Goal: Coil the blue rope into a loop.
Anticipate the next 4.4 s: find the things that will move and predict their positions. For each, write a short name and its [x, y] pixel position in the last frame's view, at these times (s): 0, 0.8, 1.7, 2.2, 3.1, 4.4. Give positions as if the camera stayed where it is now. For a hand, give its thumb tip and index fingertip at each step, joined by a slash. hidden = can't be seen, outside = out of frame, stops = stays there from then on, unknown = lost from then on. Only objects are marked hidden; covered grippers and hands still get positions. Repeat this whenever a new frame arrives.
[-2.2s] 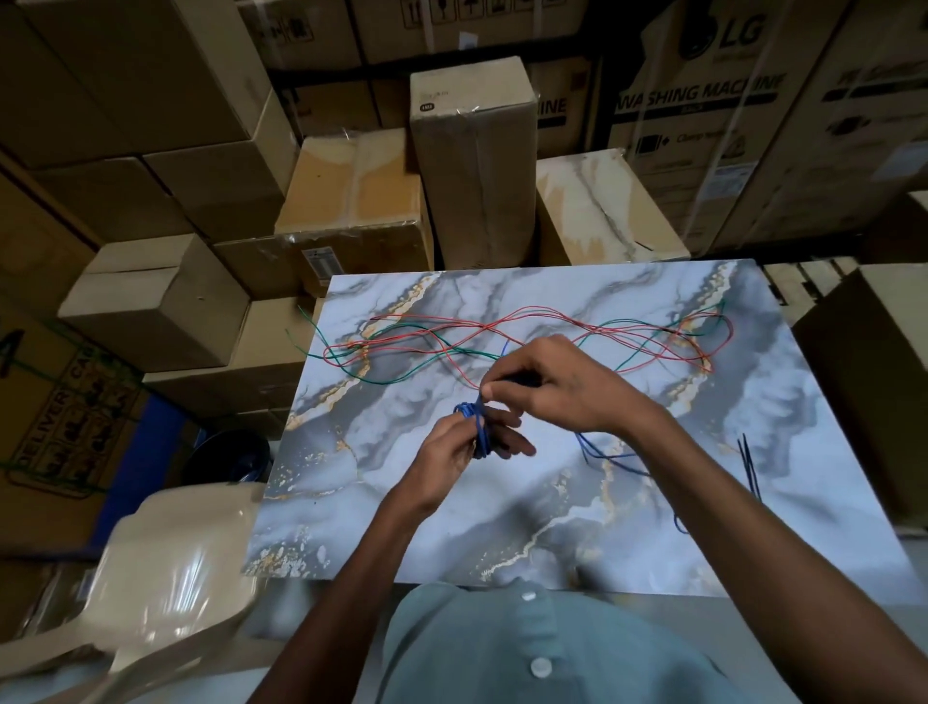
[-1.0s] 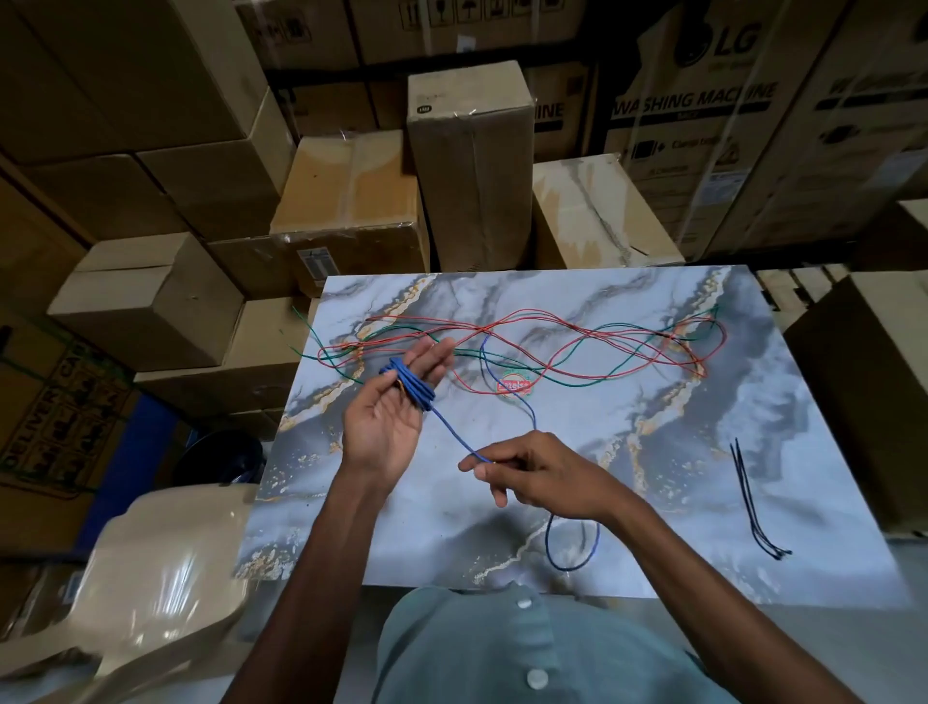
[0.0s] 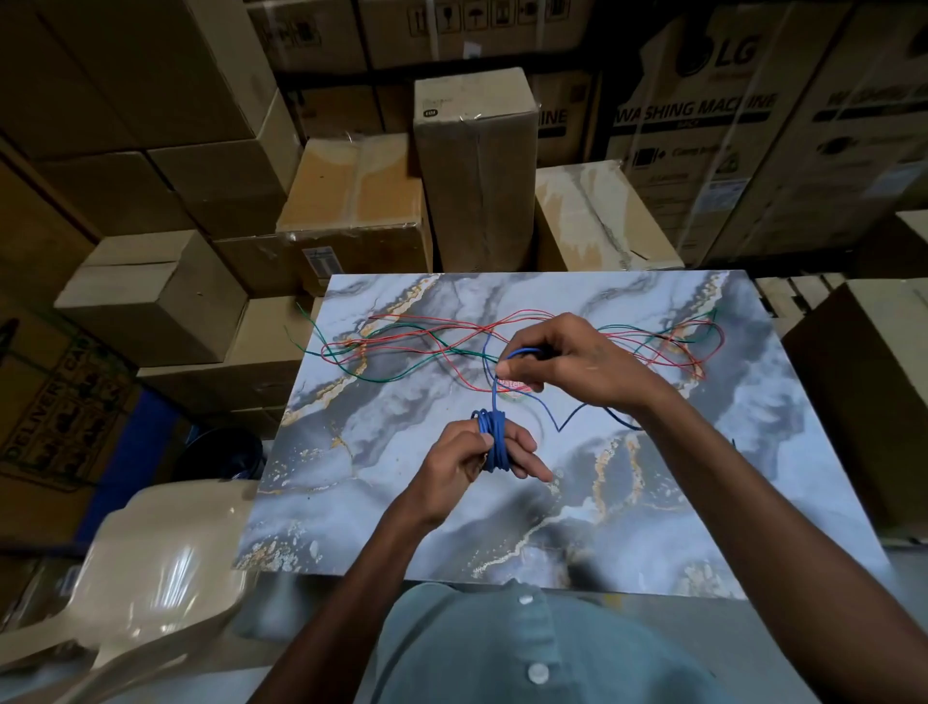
blue rope: [494, 437] [424, 385] [468, 405] [504, 420] [495, 412] [512, 437]
left hand: [496, 434]/[529, 445] [414, 371]/[452, 353] [466, 412]/[498, 412] [504, 420]/[537, 432] [491, 393]/[521, 410] [507, 419]/[535, 445]
right hand: [500, 370]/[512, 381] [478, 448]/[465, 466] [488, 351]/[498, 374] [501, 327]/[507, 354] [506, 396]/[505, 423] [527, 420]/[493, 415]

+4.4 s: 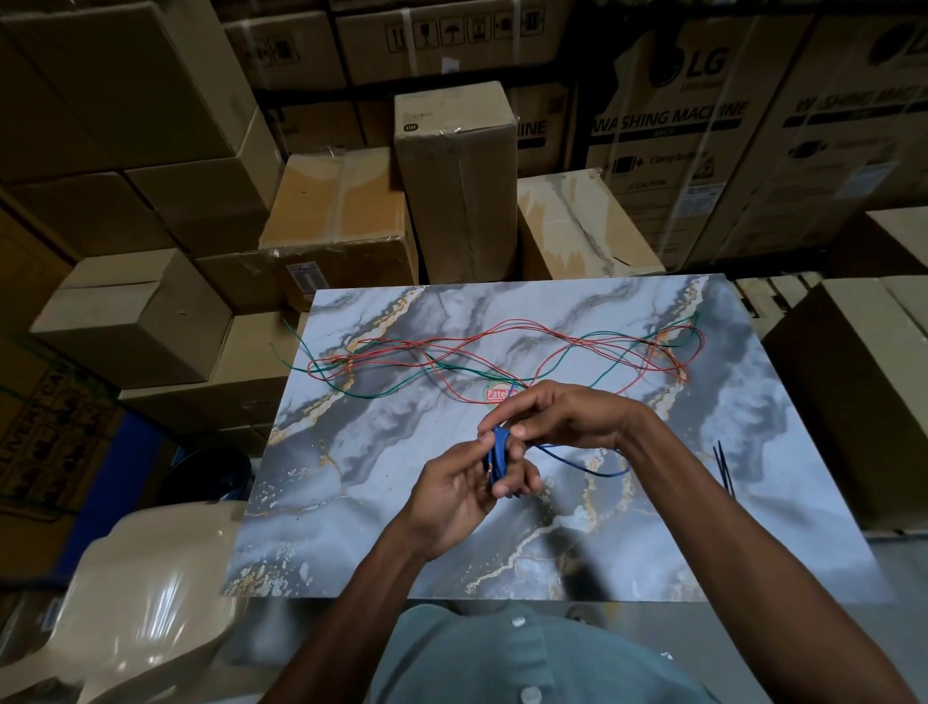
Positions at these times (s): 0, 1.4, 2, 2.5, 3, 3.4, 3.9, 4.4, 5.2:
blue rope: [499, 451] [411, 397] [497, 447] [478, 434] [416, 393] [415, 388] [462, 410] [501, 452] [465, 420]
left hand: [493, 433]/[521, 459] [392, 368]/[422, 368] [490, 435]/[532, 451] [464, 426]/[488, 434] [397, 378]/[417, 369] [398, 372]/[422, 356] [473, 410]/[497, 410] [496, 456]/[532, 470] [452, 417]/[475, 408]
right hand: [513, 434]/[479, 430] [486, 457]/[495, 477] [500, 357]/[503, 385] [496, 438]/[502, 456] [494, 433]/[492, 446] [485, 430]/[481, 442] [495, 414]/[503, 435] [497, 418]/[503, 416] [506, 463]/[487, 456]

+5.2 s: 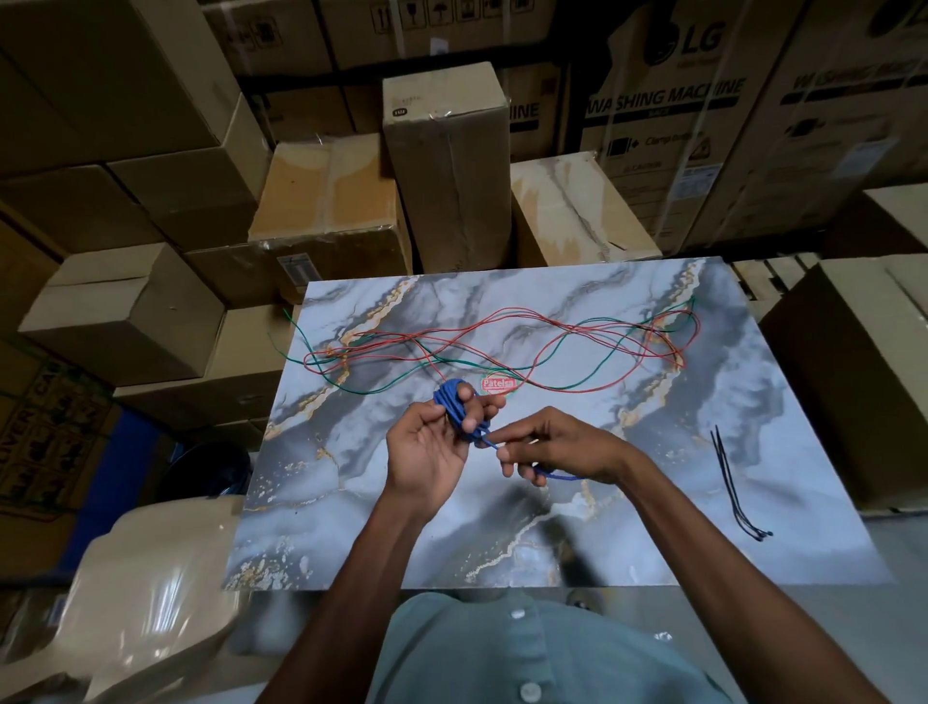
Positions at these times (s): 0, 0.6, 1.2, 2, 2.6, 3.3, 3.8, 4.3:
blue rope: [460, 411] [449, 424] [488, 444] [487, 476] [479, 488] [488, 475] [508, 455] [521, 443]
left hand: [446, 408]/[470, 398] [441, 423]/[467, 418] [492, 446]/[506, 471] [469, 469]/[489, 501] [457, 474]/[464, 490] [468, 450]/[484, 471] [487, 420]/[512, 452] [501, 421]/[514, 449]
right hand: [502, 454]/[483, 446] [517, 445]/[496, 447] [517, 435]/[516, 446] [493, 442]/[490, 448] [493, 472]/[487, 458] [499, 459]/[492, 441] [510, 434]/[508, 424] [541, 393]/[519, 418]

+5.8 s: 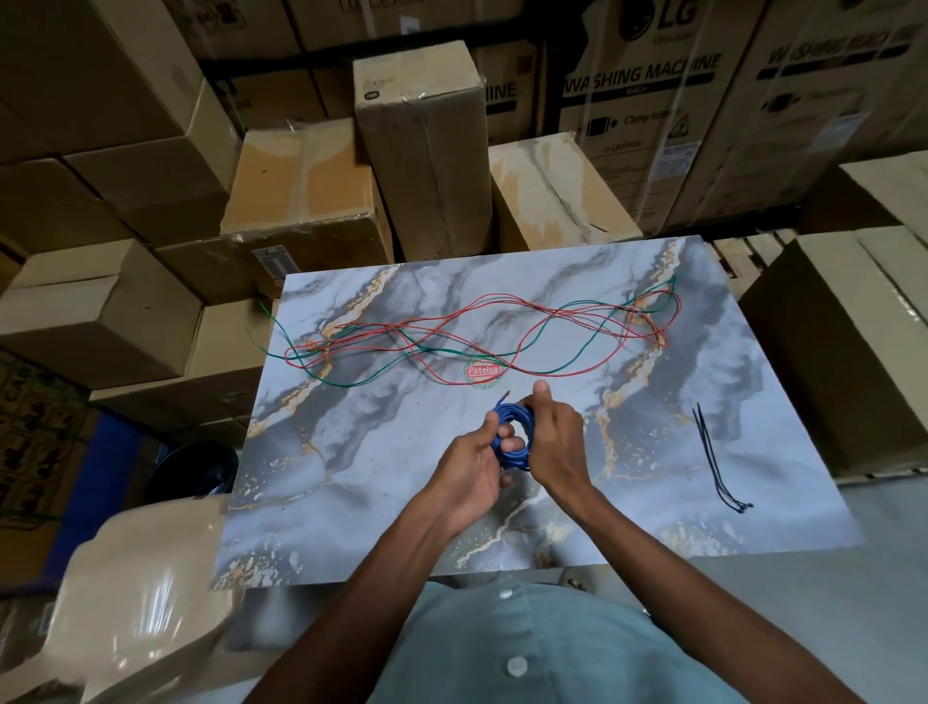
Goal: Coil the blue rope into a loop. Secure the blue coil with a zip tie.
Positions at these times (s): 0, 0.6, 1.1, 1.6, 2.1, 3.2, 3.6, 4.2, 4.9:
blue rope: [512, 435] [492, 442] [498, 449] [509, 454] [545, 459] [596, 471] [600, 464] [577, 456] [504, 455]
black zip tie: [710, 463] [710, 463] [710, 463] [710, 463] [710, 463] [710, 463] [715, 450] [658, 422] [563, 418]
left hand: [493, 412]/[507, 436] [477, 418]/[484, 445] [487, 423]/[486, 452] [495, 420]/[503, 448] [532, 422]/[552, 455] [584, 438]/[585, 472] [586, 435]/[603, 467] [559, 429]/[565, 458] [484, 431]/[496, 460]
right hand: [543, 381]/[512, 427] [503, 442]/[497, 425] [510, 408]/[497, 407] [528, 420]/[513, 426] [556, 436]/[551, 428] [680, 456]/[676, 450] [715, 476]/[708, 468] [651, 427]/[643, 425] [559, 420]/[556, 405]

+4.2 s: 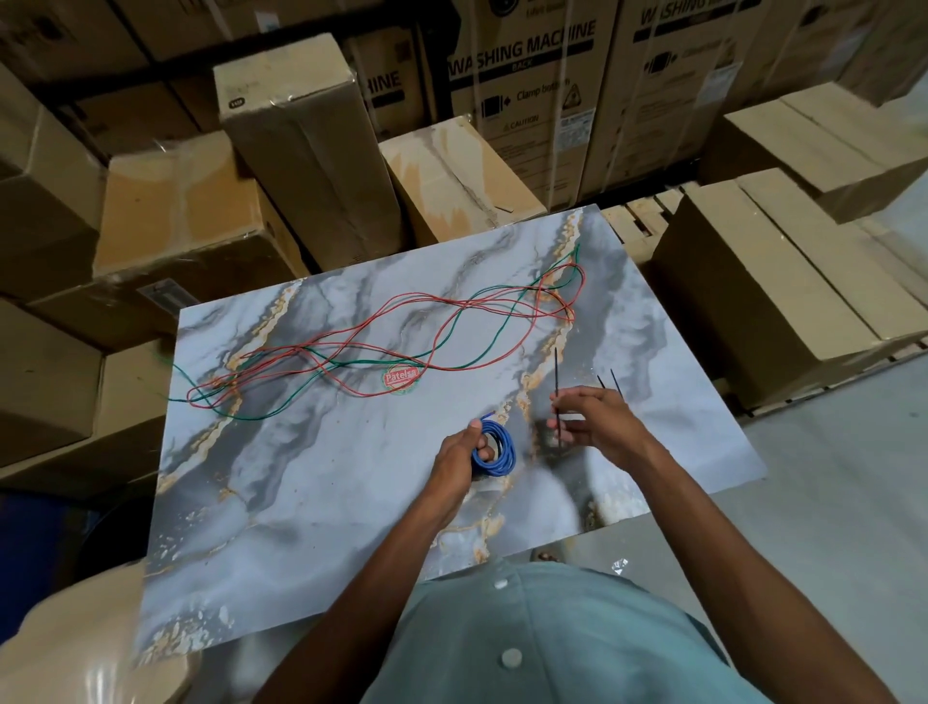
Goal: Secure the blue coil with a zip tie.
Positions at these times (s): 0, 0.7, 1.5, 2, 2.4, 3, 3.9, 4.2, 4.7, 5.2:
blue rope: [493, 447] [422, 461] [401, 456] [395, 449] [404, 452] [406, 461] [420, 476] [425, 480] [421, 481] [424, 488]
black zip tie: [557, 402] [455, 419] [424, 432] [390, 455] [400, 463] [399, 484] [408, 493] [403, 485] [386, 508] [399, 524]
left hand: [474, 424]/[481, 452] [398, 441]/[413, 468] [372, 438]/[392, 458] [369, 434]/[390, 453] [378, 433]/[401, 457] [390, 441]/[419, 439] [399, 449]/[419, 478] [406, 449]/[423, 484] [396, 458]/[425, 470] [406, 459]/[421, 489]
right hand: [559, 405]/[553, 404] [464, 417]/[462, 402] [420, 451]/[420, 436] [417, 454]/[407, 451] [417, 455]/[408, 452] [414, 458]/[404, 461] [426, 442]/[420, 449] [428, 437]/[413, 438] [426, 447]/[412, 446] [436, 457]/[419, 455]

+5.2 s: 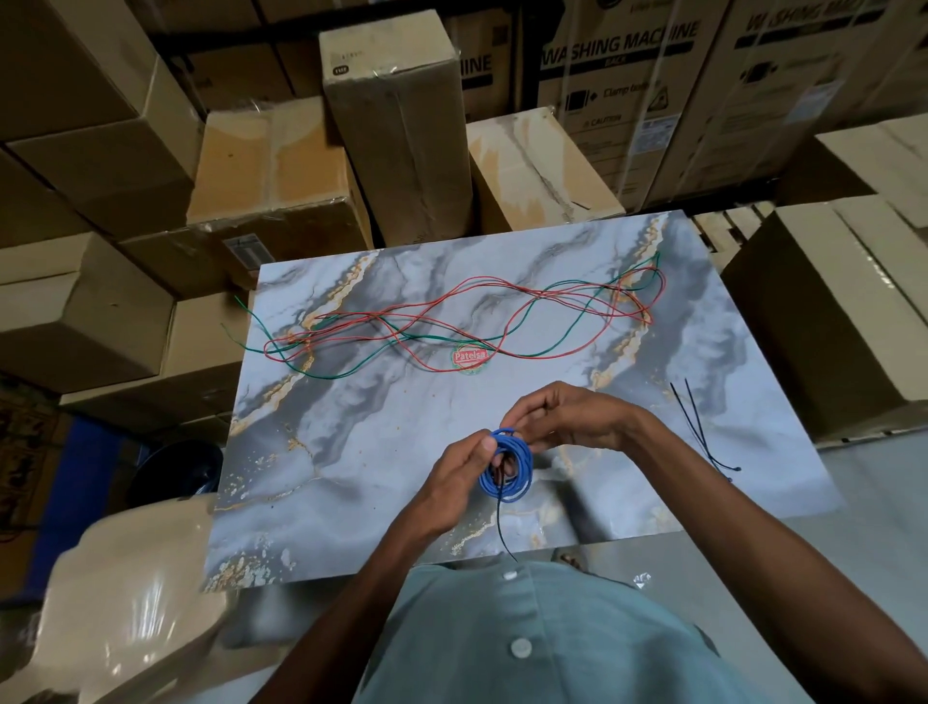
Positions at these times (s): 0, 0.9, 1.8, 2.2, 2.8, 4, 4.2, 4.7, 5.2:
blue rope: [506, 466] [514, 440] [511, 440] [516, 453] [513, 462] [511, 464] [509, 467] [504, 468] [500, 451]
black zip tie: [500, 494] [513, 487] [510, 484] [514, 489] [510, 482] [500, 478] [495, 475] [493, 470] [484, 447]
left hand: [496, 434]/[502, 466] [499, 414]/[520, 422] [497, 413]/[514, 429] [507, 427]/[524, 434] [503, 433]/[511, 465] [483, 431]/[499, 467] [483, 432]/[497, 471] [485, 432]/[498, 465] [481, 422]/[493, 454]
right hand: [517, 438]/[501, 433] [520, 408]/[499, 409] [515, 402]/[489, 405] [507, 412]/[490, 416] [497, 407]/[491, 414] [504, 438]/[490, 428] [500, 439]/[487, 428] [504, 443]/[484, 409] [494, 485]/[482, 474]

